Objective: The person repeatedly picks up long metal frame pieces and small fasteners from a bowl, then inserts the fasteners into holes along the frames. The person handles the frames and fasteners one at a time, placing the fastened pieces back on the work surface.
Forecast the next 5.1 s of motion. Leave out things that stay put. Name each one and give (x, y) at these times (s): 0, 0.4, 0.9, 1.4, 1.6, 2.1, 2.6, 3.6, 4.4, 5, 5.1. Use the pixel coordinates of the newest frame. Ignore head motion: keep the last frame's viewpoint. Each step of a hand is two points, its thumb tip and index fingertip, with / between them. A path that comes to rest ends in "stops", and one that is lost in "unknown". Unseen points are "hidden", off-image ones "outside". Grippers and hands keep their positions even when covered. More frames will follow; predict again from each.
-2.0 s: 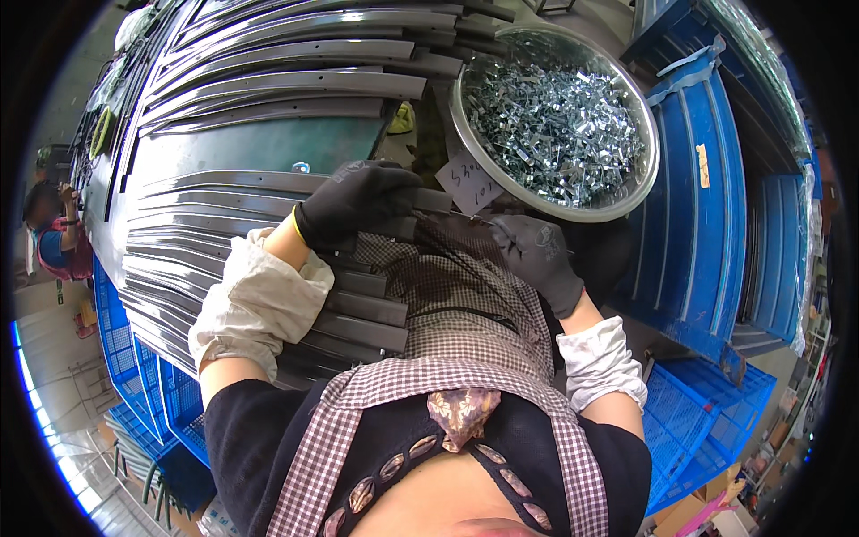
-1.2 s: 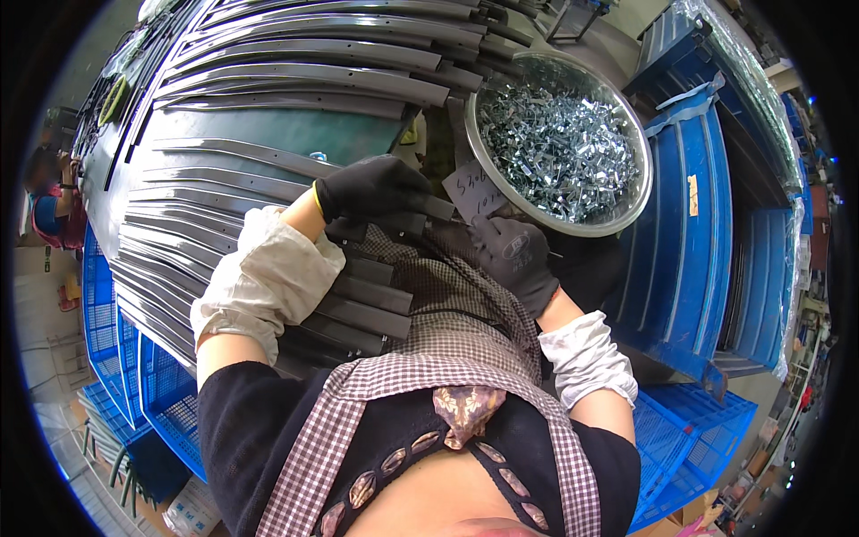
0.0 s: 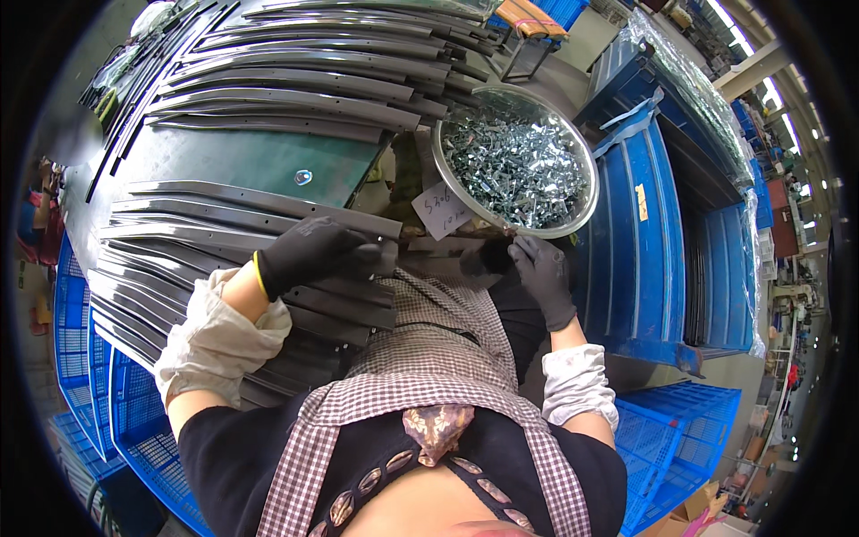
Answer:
long dark metal strip: (264, 124) (264, 124) (264, 124) (275, 115) (270, 132) (261, 172) (274, 177) (273, 179) (284, 179) (282, 181) (277, 185)
thin metal rod tool: hidden hidden hidden hidden hidden (537, 219) hidden hidden (433, 231) hidden hidden
small silver fastener clip: hidden hidden hidden hidden hidden hidden (424, 211) (399, 203) hidden hidden hidden
left hand: (370, 257)/(370, 251) (344, 218)/(350, 202) (318, 257)/(320, 252) (334, 136)/(341, 106) (327, 165)/(338, 139) (322, 202)/(335, 175) (356, 236)/(367, 211) (367, 223)/(382, 199) (367, 221)/(384, 198) (367, 229)/(391, 199) (361, 234)/(388, 200)
right hand: (512, 247)/(516, 237) (522, 197)/(525, 181) (526, 179)/(524, 173) (529, 188)/(528, 179) (531, 184)/(533, 178) (537, 166)/(524, 165) (432, 238)/(425, 232) (417, 232)/(417, 208) (441, 238)/(447, 237) (479, 226)/(486, 225) (492, 212)/(497, 208)

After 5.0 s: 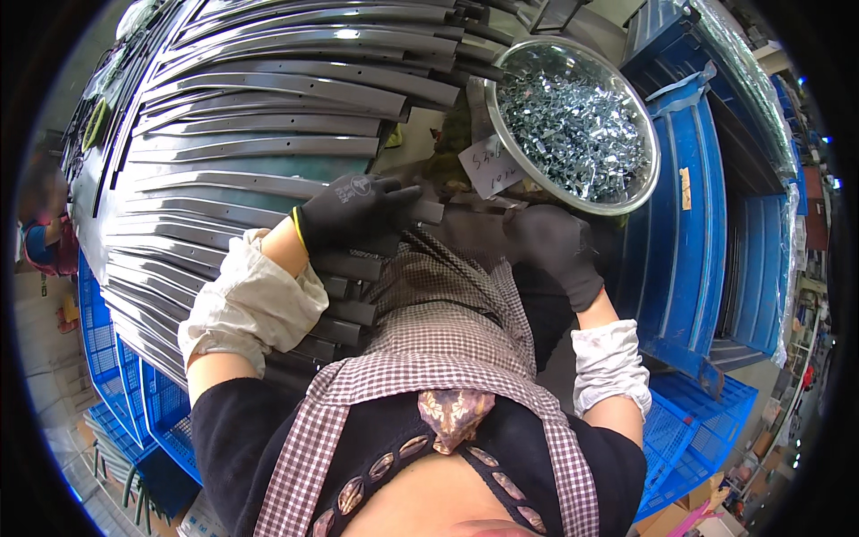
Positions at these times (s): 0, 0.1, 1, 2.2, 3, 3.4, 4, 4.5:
long dark metal strip: (285, 187) (278, 196) (248, 216) stops
long dark metal strip: (258, 145) (258, 145) (253, 156) (281, 172) (282, 172) (285, 172) stops
small silver fastener clip: hidden hidden hidden (549, 163) (427, 224) (432, 188) (447, 187) hidden
left hand: (392, 226)/(419, 190) (386, 234)/(415, 194) (330, 173)/(339, 152) (371, 200)/(389, 167) (399, 255)/(423, 238) (388, 207)/(404, 175) (395, 209)/(414, 181) (394, 209)/(412, 179)
right hand: (523, 220)/(530, 218) (538, 206)/(544, 199) (563, 142)/(570, 142) (549, 161)/(546, 155) (429, 269)/(437, 253) (452, 221)/(459, 195) (469, 211)/(481, 211) (479, 222)/(488, 219)

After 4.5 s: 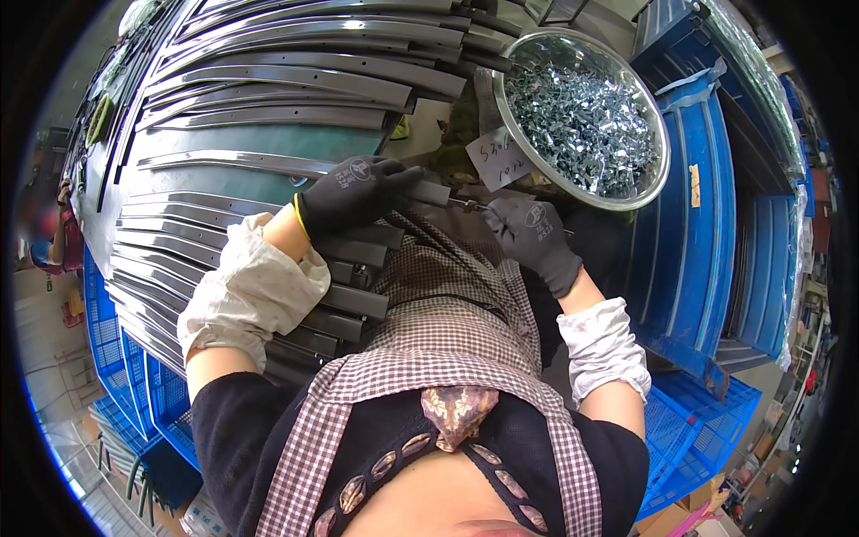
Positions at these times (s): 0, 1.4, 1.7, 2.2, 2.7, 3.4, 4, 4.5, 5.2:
long dark metal strip: (293, 164) (254, 209) stops
long dark metal strip: (266, 115) (266, 115) (247, 115) (287, 158) (295, 164) stops
thin metal rod tool: (481, 207) hidden hidden (616, 194) (574, 213) hidden hidden (487, 217) (474, 216)
small silver fastener clip: hidden hidden hidden hidden (575, 157) (446, 209) (433, 199) hidden hidden
left hand: (400, 201)/(418, 171) (325, 269)/(342, 235) (312, 137)/(315, 105) (385, 180)/(385, 159) (388, 188)/(391, 170) (411, 255)/(439, 231) (403, 214)/(419, 187) (399, 202)/(422, 174) (403, 206)/(422, 177)
right hand: (487, 216)/(495, 212) (555, 133)/(553, 119) (567, 132)/(570, 121) (627, 128)/(622, 134) (597, 153)/(592, 151) (443, 258)/(442, 235) (455, 219)/(452, 196) (493, 227)/(501, 226) (478, 223)/(490, 222)

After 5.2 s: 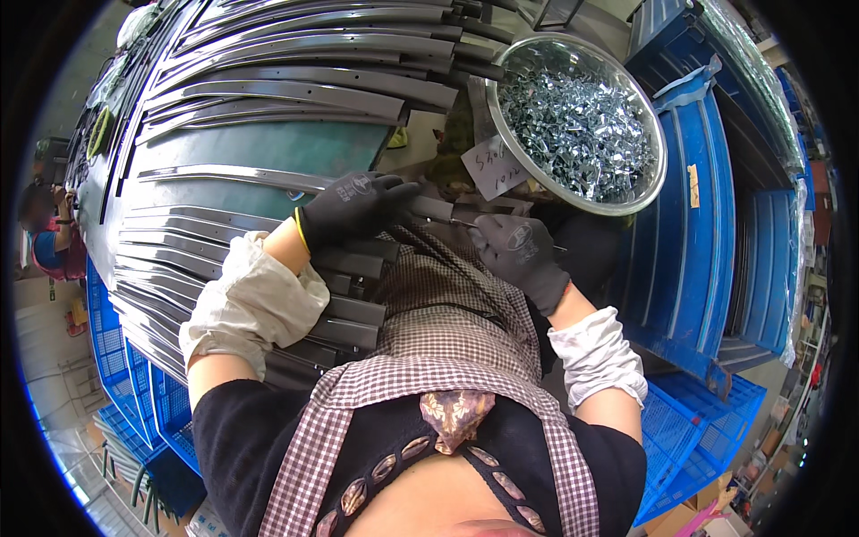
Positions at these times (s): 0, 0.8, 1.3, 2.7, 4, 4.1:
long dark metal strip: (293, 180) (245, 220) stops
long dark metal strip: hidden (251, 104) (278, 117) (301, 173) (293, 183) (293, 182)
small silver fastener clip: hidden hidden (606, 133) (439, 223) hidden hidden
left hand: (400, 217)/(417, 189) (329, 231)/(340, 199) (360, 157)/(367, 136) (414, 266)/(438, 251) (397, 214)/(417, 188) (396, 214)/(416, 188)
right hand: (474, 233)/(486, 231) (541, 123)/(553, 126) (613, 124)/(602, 119) (452, 268)/(445, 228) (477, 229)/(487, 227) (474, 229)/(485, 227)

